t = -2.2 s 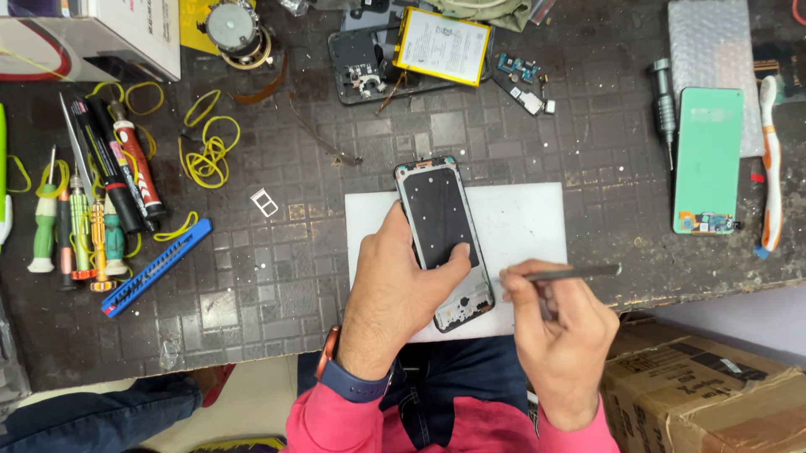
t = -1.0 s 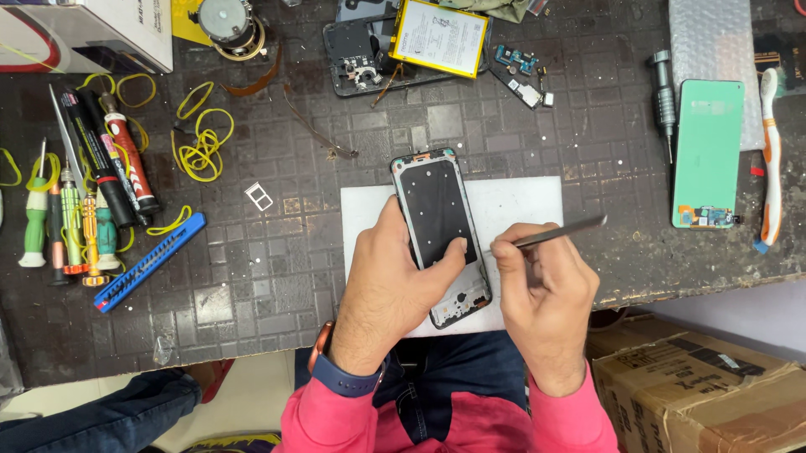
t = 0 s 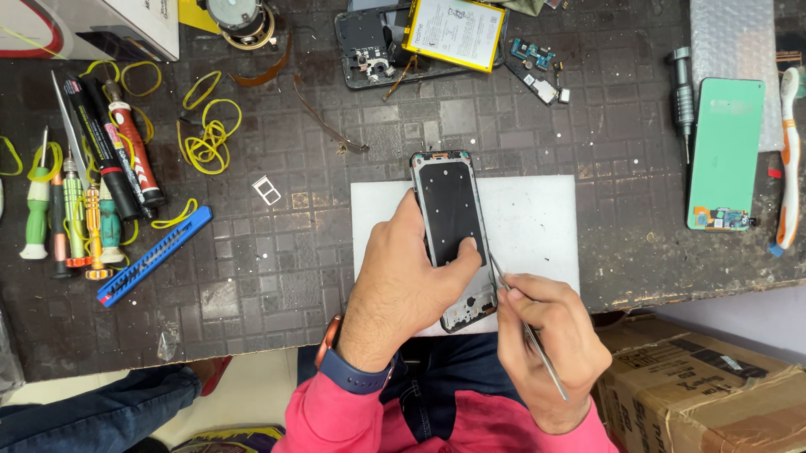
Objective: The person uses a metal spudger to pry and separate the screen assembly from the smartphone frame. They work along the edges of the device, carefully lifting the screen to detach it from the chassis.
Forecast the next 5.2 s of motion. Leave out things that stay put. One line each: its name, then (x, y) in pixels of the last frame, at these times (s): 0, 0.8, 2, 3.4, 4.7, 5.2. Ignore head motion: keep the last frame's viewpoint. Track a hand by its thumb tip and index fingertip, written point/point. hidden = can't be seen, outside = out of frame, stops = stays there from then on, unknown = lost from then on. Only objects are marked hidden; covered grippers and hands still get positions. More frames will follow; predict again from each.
black and silver phone frame: (453, 240) (453, 241) (450, 238) (457, 271) stops
metal tweezers: (529, 331) (526, 334) (525, 312) (543, 347) (524, 339) (528, 351)
left hand: (469, 241)/(451, 199) (468, 239)/(451, 202) (469, 237)/(452, 201) (462, 250)/(447, 257) stops
right hand: (501, 284)/(516, 297) (501, 292)/(516, 300) (498, 267)/(512, 277) (513, 306)/(539, 302) (497, 306)/(511, 301) (494, 309)/(510, 304)

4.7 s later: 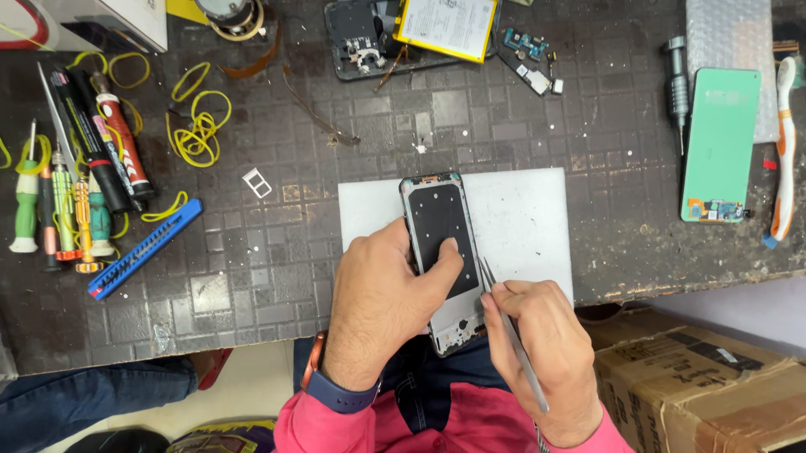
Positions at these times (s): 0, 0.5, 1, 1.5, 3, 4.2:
metal tweezers: (514, 335) (517, 347) (521, 344) (559, 318) (550, 295) (545, 300)
right hand: (488, 302)/(500, 296) (484, 304)/(500, 299) (484, 296)/(500, 294) (499, 261)/(512, 257) (511, 274)/(537, 268) (505, 273)/(529, 269)

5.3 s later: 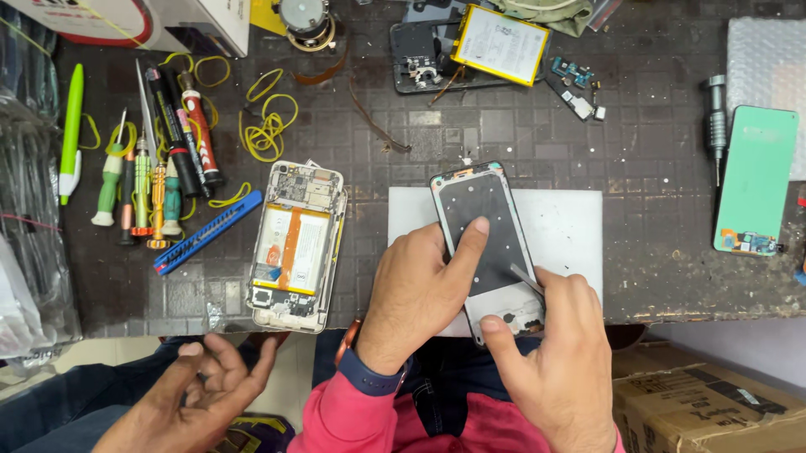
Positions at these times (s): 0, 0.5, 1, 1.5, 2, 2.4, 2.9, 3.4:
black and silver phone frame: (489, 254) (603, 212) (703, 190) (698, 188) (698, 188) (698, 188) (760, 140) hidden
metal tweezers: (529, 281) (665, 258) (763, 222) (789, 217) outside outside (748, 163) (748, 163)
opened phone with battery and orange ribbon: (297, 247) (297, 247) (297, 247) (316, 246) (320, 236) (371, 233) (550, 248) (546, 249)
left hand: (482, 225)/(466, 265) (463, 216)/(472, 251) (332, 252)/(271, 237) (351, 277)/(264, 226) (345, 264)/(262, 230) (394, 275)/(292, 202) (524, 292)/(540, 193) (527, 297)/(542, 201)
right hand: (493, 312)/(534, 273) (650, 259)/(631, 277) (730, 251)/(739, 250) (742, 287)/(744, 257) outside (741, 246)/(753, 234) (707, 184)/(728, 188) (726, 72)/(743, 78)

